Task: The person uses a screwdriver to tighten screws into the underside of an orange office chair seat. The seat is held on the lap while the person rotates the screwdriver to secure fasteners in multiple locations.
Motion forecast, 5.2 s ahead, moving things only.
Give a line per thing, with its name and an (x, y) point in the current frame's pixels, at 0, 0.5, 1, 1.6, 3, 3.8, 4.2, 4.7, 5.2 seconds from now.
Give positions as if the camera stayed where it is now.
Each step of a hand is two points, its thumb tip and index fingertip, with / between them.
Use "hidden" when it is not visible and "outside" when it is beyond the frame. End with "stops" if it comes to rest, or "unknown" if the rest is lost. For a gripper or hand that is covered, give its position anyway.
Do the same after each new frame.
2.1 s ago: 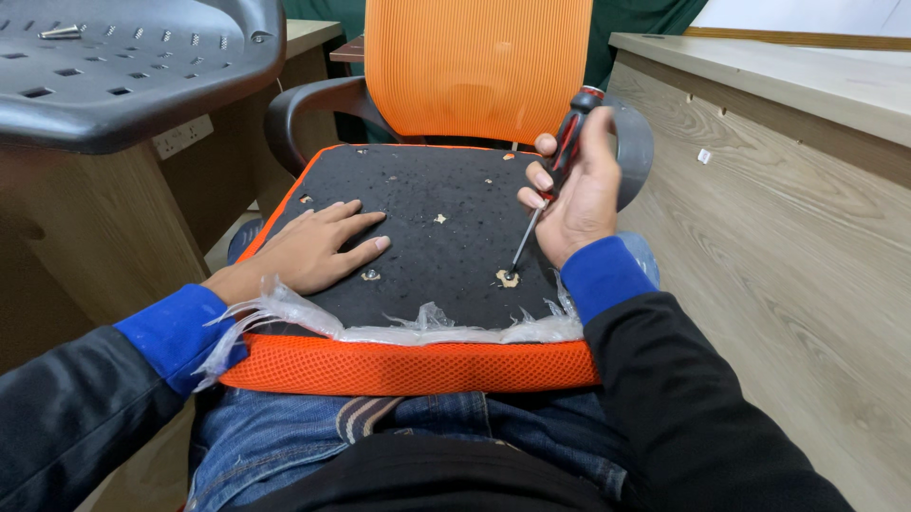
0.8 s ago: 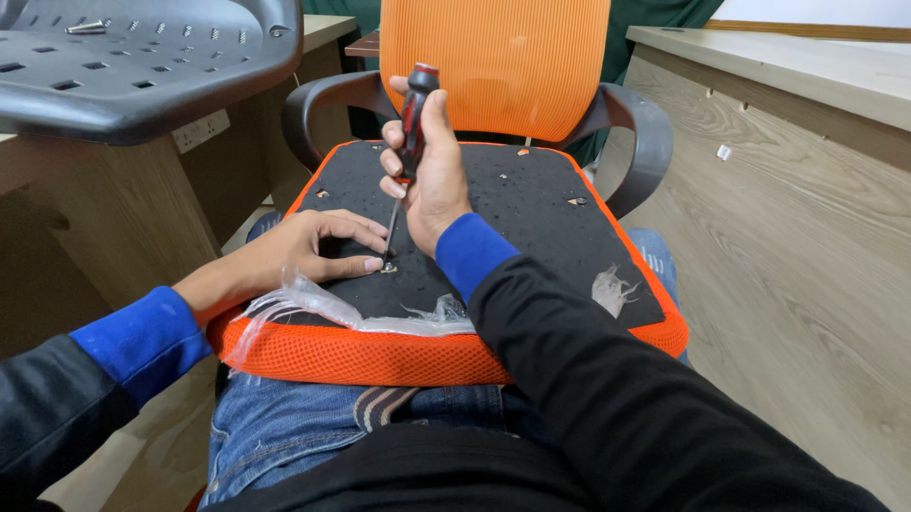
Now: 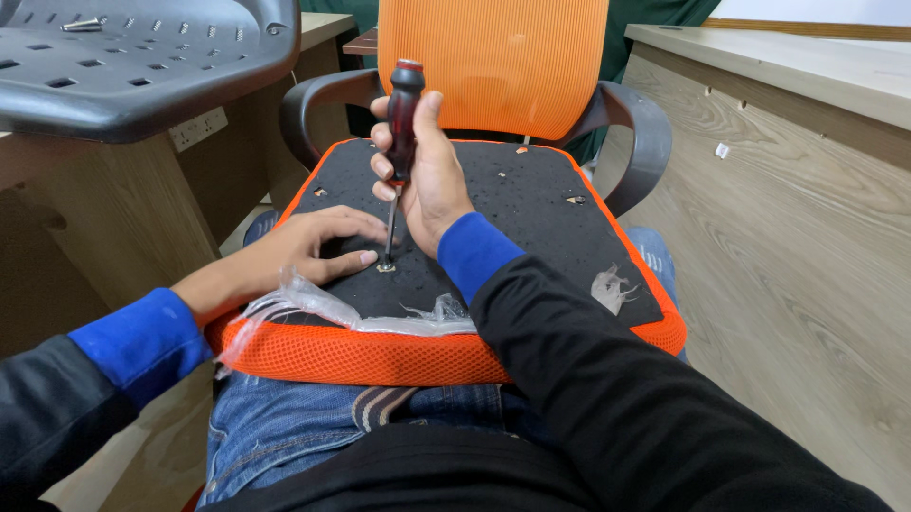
left hand: (366, 264)/(384, 246) (376, 254)/(388, 223) (378, 254)/(389, 246) (385, 258)/(391, 253) (386, 269)/(378, 258) (379, 290)/(393, 235) (377, 252)/(383, 216) (382, 243)/(376, 212) (382, 241)/(374, 207)
right hand: (438, 90)/(380, 108) (457, 87)/(392, 110) (423, 90)/(384, 114) (449, 81)/(390, 114) (432, 54)/(393, 97) (431, 86)/(372, 118) (448, 90)/(384, 113) (440, 96)/(387, 117) (461, 94)/(399, 117)

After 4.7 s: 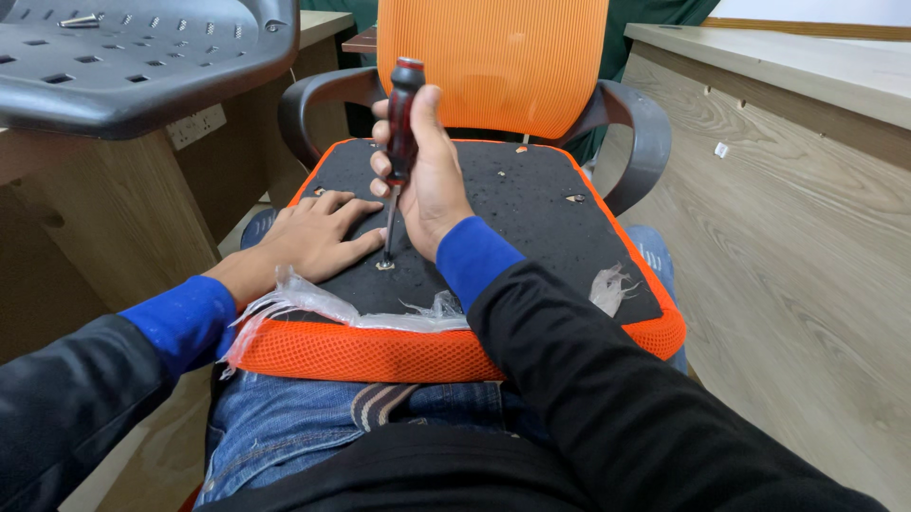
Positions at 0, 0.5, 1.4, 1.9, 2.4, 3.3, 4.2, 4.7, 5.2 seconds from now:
right hand: (438, 94)/(385, 115) (459, 93)/(398, 115) (441, 86)/(384, 109) (435, 96)/(404, 112) (456, 91)/(392, 114) (457, 89)/(392, 113) (449, 89)/(391, 111) (455, 96)/(392, 117) (443, 91)/(413, 112)

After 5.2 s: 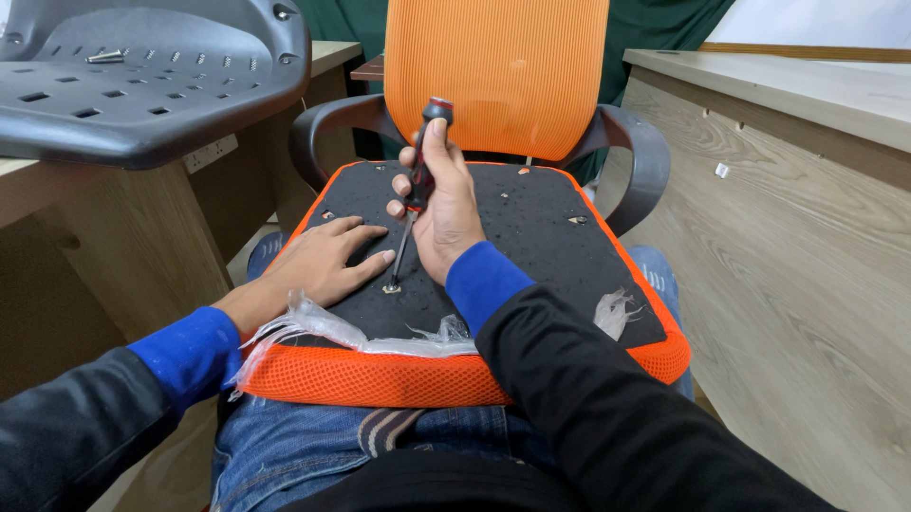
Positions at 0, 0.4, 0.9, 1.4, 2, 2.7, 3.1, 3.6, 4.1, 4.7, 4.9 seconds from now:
right hand: (448, 122)/(419, 142) (452, 117)/(410, 136) (471, 125)/(412, 141) (455, 123)/(408, 138) (463, 126)/(423, 148) (471, 128)/(422, 147) (444, 121)/(396, 140) (466, 120)/(405, 142) (449, 125)/(414, 144) (468, 125)/(422, 147) (469, 121)/(409, 143)

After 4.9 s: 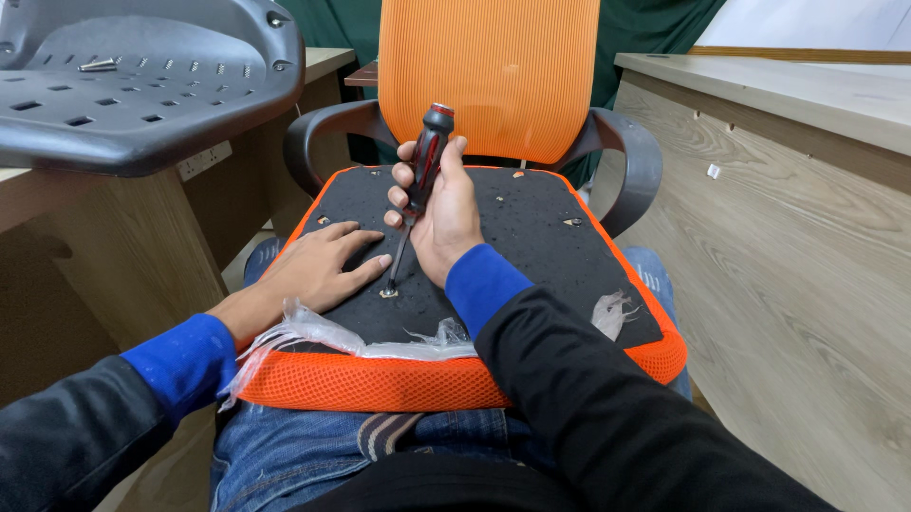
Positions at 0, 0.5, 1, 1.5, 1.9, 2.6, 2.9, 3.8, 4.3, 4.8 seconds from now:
right hand: (464, 127)/(404, 149) (451, 134)/(420, 149) (454, 124)/(400, 150) (458, 134)/(421, 153) (457, 129)/(406, 151) (462, 130)/(408, 152) (458, 128)/(404, 152) (461, 127)/(422, 152) (464, 131)/(408, 151) (476, 132)/(426, 154)

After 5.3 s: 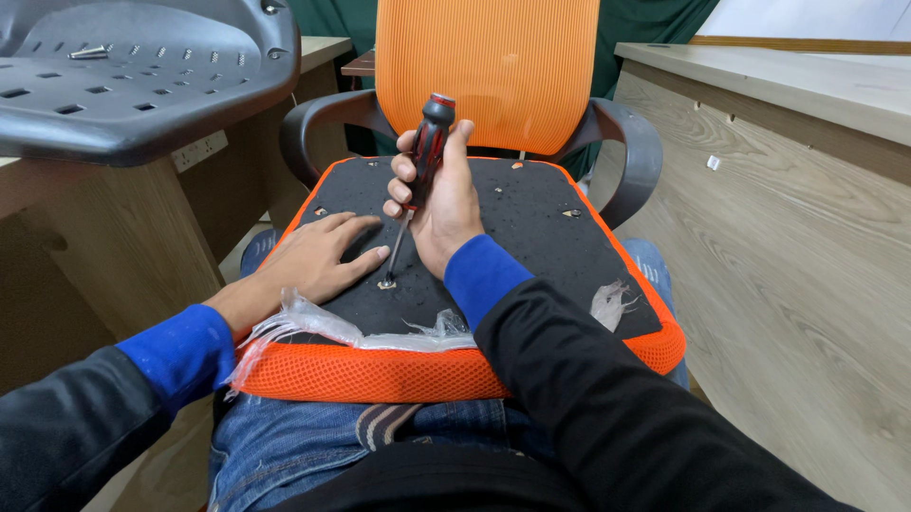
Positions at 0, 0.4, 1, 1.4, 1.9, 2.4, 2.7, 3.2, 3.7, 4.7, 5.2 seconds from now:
right hand: (472, 112)/(404, 141) (472, 117)/(411, 139) (459, 116)/(407, 135) (468, 112)/(403, 143) (469, 114)/(419, 144) (474, 113)/(408, 142) (472, 111)/(407, 134) (490, 125)/(435, 150) (475, 118)/(417, 139) (479, 116)/(419, 135) (483, 118)/(425, 134)

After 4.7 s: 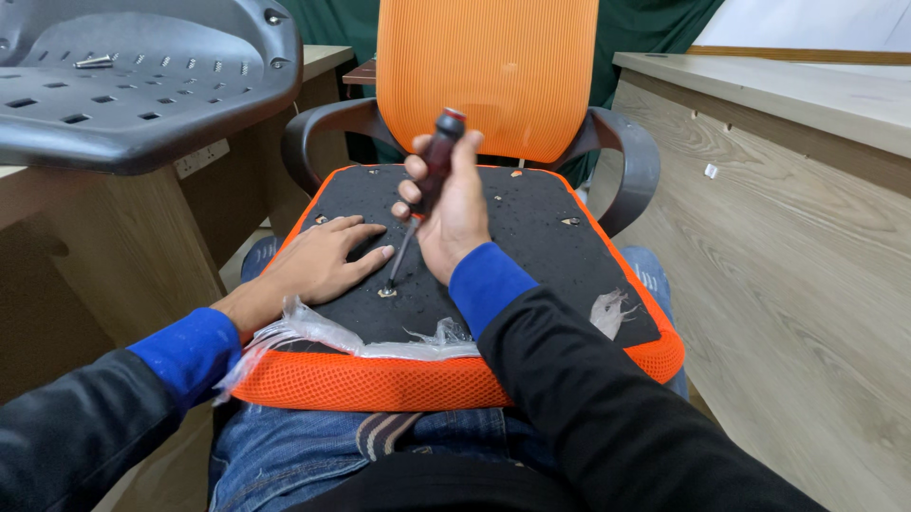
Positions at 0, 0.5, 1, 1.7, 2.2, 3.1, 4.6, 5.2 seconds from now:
right hand: (480, 127)/(421, 145) (484, 129)/(427, 144) (460, 125)/(413, 144) (452, 123)/(411, 143) (475, 127)/(414, 143) (454, 126)/(403, 145) (479, 128)/(422, 152) (476, 123)/(414, 146)

